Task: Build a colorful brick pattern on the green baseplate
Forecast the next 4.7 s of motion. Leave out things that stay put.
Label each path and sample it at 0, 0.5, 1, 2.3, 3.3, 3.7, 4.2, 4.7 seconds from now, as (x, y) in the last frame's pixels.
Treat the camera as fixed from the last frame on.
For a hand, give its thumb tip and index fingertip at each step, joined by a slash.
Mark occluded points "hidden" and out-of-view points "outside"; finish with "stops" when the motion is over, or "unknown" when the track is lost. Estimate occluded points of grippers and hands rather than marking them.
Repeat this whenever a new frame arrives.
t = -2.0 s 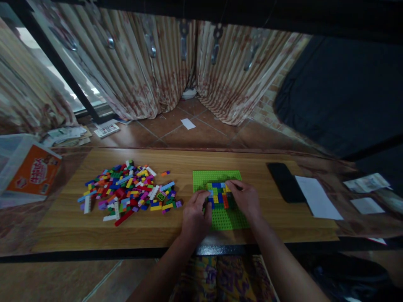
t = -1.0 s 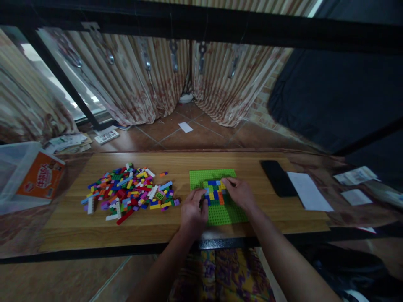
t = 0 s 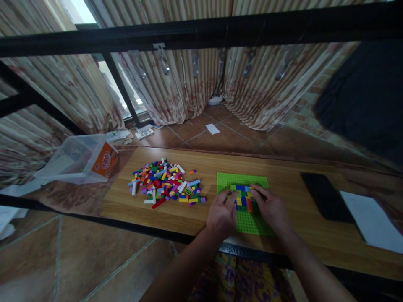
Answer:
small red brick: hidden hidden hidden (152, 186) (198, 199) (247, 211) (249, 208) (253, 193)
left hand: (235, 205)/(238, 192) (245, 213)/(242, 194) (245, 212)/(242, 193) (154, 188)/(154, 181) (197, 197)/(196, 194) (246, 213)/(242, 210) (247, 206)/(245, 204) (232, 201)/(233, 192)
right hand: (252, 191)/(250, 186) (256, 180)/(255, 181) (238, 169)/(237, 170) (232, 170)/(234, 171) (260, 166)/(252, 166) (248, 218)/(244, 210) (250, 214)/(246, 203) (254, 197)/(252, 192)

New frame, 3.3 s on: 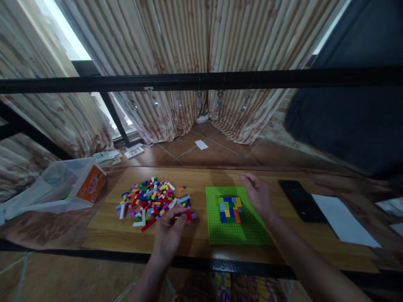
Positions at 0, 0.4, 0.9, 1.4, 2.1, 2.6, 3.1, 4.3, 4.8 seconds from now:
small red brick: (188, 216) (235, 224) (237, 220) (239, 205) (232, 204) (231, 204) hidden (232, 207) (232, 207)
left hand: (186, 214)/(186, 211) (234, 225)/(230, 222) (234, 218)/(233, 216) (221, 215)/(222, 206) (222, 219)/(228, 204) (225, 222)/(231, 205) (225, 221)/(231, 206) (232, 222)/(233, 209) (231, 221)/(233, 209)
right hand: (240, 179)/(235, 179) (236, 230)/(232, 222) (238, 225)/(233, 215) (240, 209)/(238, 204) (232, 208)/(230, 202) (234, 207)/(231, 200) (231, 200)/(230, 197) (162, 213)/(156, 213) (157, 216)/(153, 215)

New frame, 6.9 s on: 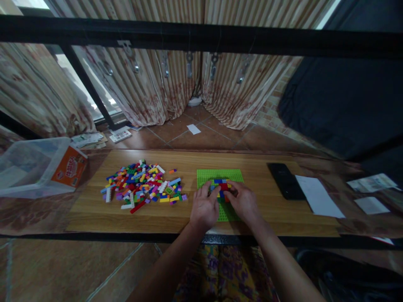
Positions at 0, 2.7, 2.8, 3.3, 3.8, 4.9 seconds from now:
small red brick: (225, 188) hidden (192, 189) stops
lime green square brick: (168, 190) (176, 196) (197, 194) (237, 193) (240, 192) (229, 186)
left hand: (215, 201)/(220, 187) (218, 193)/(221, 188) (219, 196)/(222, 191) (214, 199)/(216, 186) stops
right hand: (226, 190)/(225, 183) (177, 201)/(174, 193) (195, 199)/(191, 191) (240, 197)/(237, 184) (240, 195)/(239, 188) (229, 189)/(224, 184)

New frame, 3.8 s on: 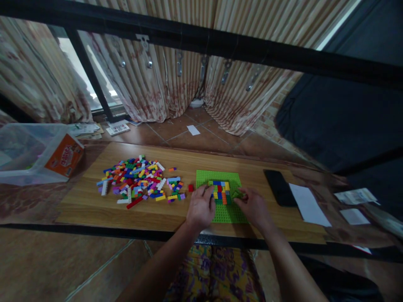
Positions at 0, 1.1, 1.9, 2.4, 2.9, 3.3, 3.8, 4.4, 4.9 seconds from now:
small red brick: (191, 188) (191, 188) (191, 188) (191, 188) (191, 188) (191, 188) (191, 189) (179, 192) (179, 190)
lime green square brick: (237, 195) (227, 188) (224, 187) stops
left hand: (212, 200)/(215, 187) (212, 200)/(215, 187) (212, 200)/(215, 187) (212, 200)/(215, 188) (207, 203)/(212, 189) (180, 236)/(189, 224) (153, 222)/(157, 210) (135, 212)/(128, 196) (129, 218)/(130, 204)
right hand: (237, 198)/(236, 191) (227, 192)/(222, 186) (223, 182)/(225, 180) (222, 183)/(224, 181) (244, 198)/(239, 195) (198, 210)/(194, 209) (193, 189)/(190, 186) (179, 199)/(175, 192) (147, 201)/(143, 200)

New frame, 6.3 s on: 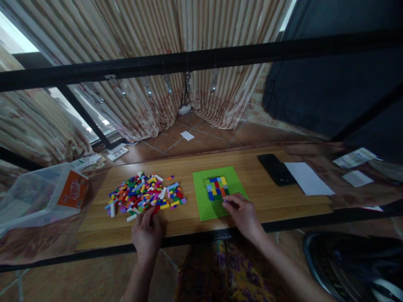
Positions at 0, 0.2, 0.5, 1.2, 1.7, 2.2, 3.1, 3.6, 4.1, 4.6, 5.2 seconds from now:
tiny lilac brick: (224, 200) (237, 187) (227, 185) (226, 185) (225, 183) (224, 184) (230, 185) (228, 184) stops
long light blue brick: (173, 186) (173, 186) (173, 186) (173, 186) (173, 186) (173, 186) (173, 186) (175, 187) (174, 186) (207, 192) (210, 188)
left hand: (154, 215)/(154, 208) (155, 215)/(155, 208) (155, 214)/(154, 208) (155, 214)/(155, 207) (155, 215)/(156, 208) (155, 215)/(156, 208) (154, 218)/(154, 209) (173, 192)/(175, 186) (171, 188)/(175, 186) (207, 194)/(210, 194) (210, 190)/(212, 191)
right hand: (225, 203)/(222, 202) (236, 190)/(234, 187) (230, 186)/(226, 186) (227, 186)/(224, 183) (224, 181)/(225, 180) (224, 182)/(224, 182) (231, 184)/(230, 183) (229, 185)/(228, 184) (229, 185)/(226, 184) (230, 184)/(226, 183) (227, 186)/(225, 184)

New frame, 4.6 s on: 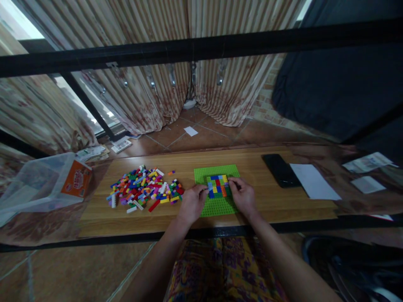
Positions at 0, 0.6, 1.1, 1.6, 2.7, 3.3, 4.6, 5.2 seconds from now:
tiny lilac brick: (229, 182) (227, 183) (222, 186) (224, 187) hidden hidden hidden hidden
long light blue brick: (207, 189) (211, 185) (217, 186) stops
left hand: (207, 191)/(210, 190) (210, 187)/(212, 188) (214, 184)/(215, 186) (212, 186)/(204, 179) (214, 186)/(210, 184) (214, 184)/(210, 185) (211, 181)/(207, 180) (172, 216)/(169, 212)
right hand: (231, 182)/(227, 181) (228, 184)/(226, 182) (223, 188)/(220, 187) (223, 186)/(222, 183) (222, 182)/(223, 180) (224, 180)/(223, 180) (224, 178)/(226, 180) (226, 194)/(223, 195)

